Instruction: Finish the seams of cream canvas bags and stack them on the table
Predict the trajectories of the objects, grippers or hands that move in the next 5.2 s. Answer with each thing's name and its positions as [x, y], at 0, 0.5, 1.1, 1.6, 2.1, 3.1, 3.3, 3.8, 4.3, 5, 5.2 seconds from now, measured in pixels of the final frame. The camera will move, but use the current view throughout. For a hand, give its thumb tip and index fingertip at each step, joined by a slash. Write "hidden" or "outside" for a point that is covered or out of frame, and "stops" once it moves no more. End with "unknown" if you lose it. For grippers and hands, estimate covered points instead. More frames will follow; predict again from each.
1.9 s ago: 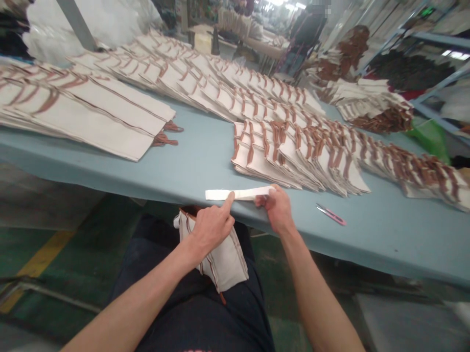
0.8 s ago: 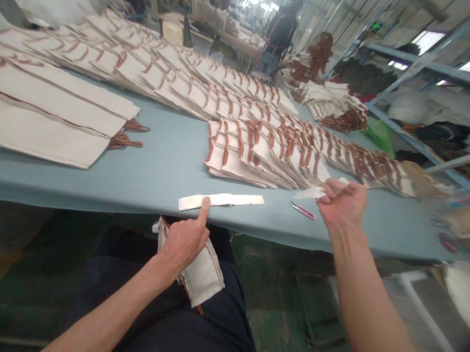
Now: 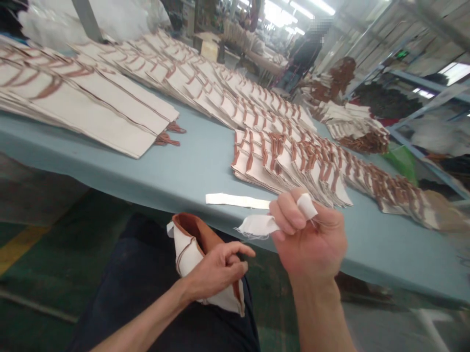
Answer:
cream canvas bag with brown trim: [206, 259] [206, 259] [206, 259] [206, 259] [183, 299] [181, 303] [180, 302] [176, 301] [173, 304] [176, 298] [180, 300]
white fabric strip: [272, 223] [232, 257] [217, 244] [209, 245] [195, 262] [189, 269] [193, 270] [198, 289] [196, 291] [199, 278] [199, 278]
left hand: [249, 262]/[252, 262] [223, 237]/[233, 238] [234, 260]/[230, 280] [225, 263]/[221, 274] [186, 246]/[175, 272] [174, 271]/[165, 298] [172, 271]/[149, 305] [177, 273]/[159, 304] [180, 278]/[156, 313] [177, 272]/[165, 299] [180, 283]/[177, 294]
right hand: [306, 197]/[311, 224] [263, 241]/[265, 260] [220, 253]/[217, 254] [209, 243]/[205, 250] [198, 251]/[200, 264] [195, 259]/[199, 273] [200, 258]/[204, 272] [186, 285]/[192, 304] [183, 286]/[191, 304] [181, 275]/[195, 290] [183, 275]/[196, 289]

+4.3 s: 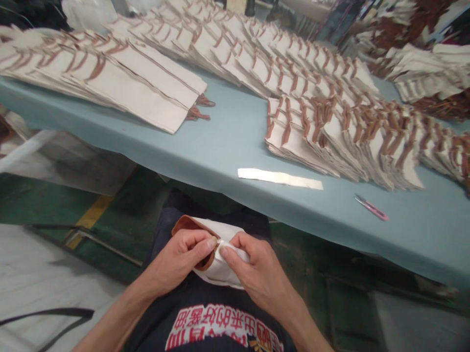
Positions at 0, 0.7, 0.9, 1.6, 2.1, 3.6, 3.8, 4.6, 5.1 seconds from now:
cream canvas bag with brown trim: [215, 260] [219, 256] [223, 258] [218, 266] [218, 272] [221, 275] [226, 277] [229, 276] [231, 275]
white fabric strip: [234, 253] [235, 243] [236, 243] [228, 272] [232, 274] [231, 260] [233, 266] [237, 279] [248, 289]
left hand: [221, 240]/[202, 265] [217, 235]/[208, 256] [220, 244]/[218, 253] [213, 253]/[213, 262] [215, 250]/[224, 262] [214, 239]/[228, 231] [212, 240]/[225, 236] [228, 247]/[208, 262] [220, 251]/[213, 271]
right hand: [222, 247]/[230, 263] [220, 239]/[233, 253] [221, 239]/[233, 252] [218, 254]/[217, 261] [231, 248]/[226, 226] [223, 232]/[231, 242] [229, 240]/[236, 250] [233, 250]/[236, 261] [225, 244]/[246, 263]

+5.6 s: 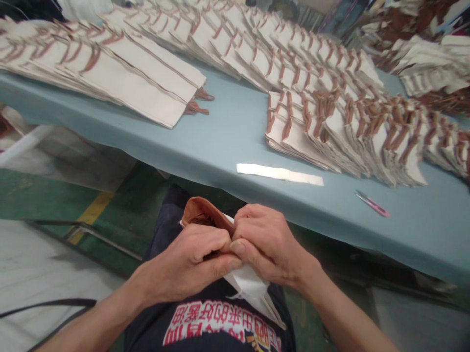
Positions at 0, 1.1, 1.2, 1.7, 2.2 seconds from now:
cream canvas bag with brown trim: [231, 272] [227, 276] [227, 276] [230, 283] [233, 271]
white fabric strip: [248, 284] [242, 284] [242, 283] [252, 290] [249, 273]
right hand: [231, 243]/[241, 261] [222, 247]/[241, 260] [222, 246]/[241, 260] [227, 242]/[244, 261] [224, 230]/[241, 248]

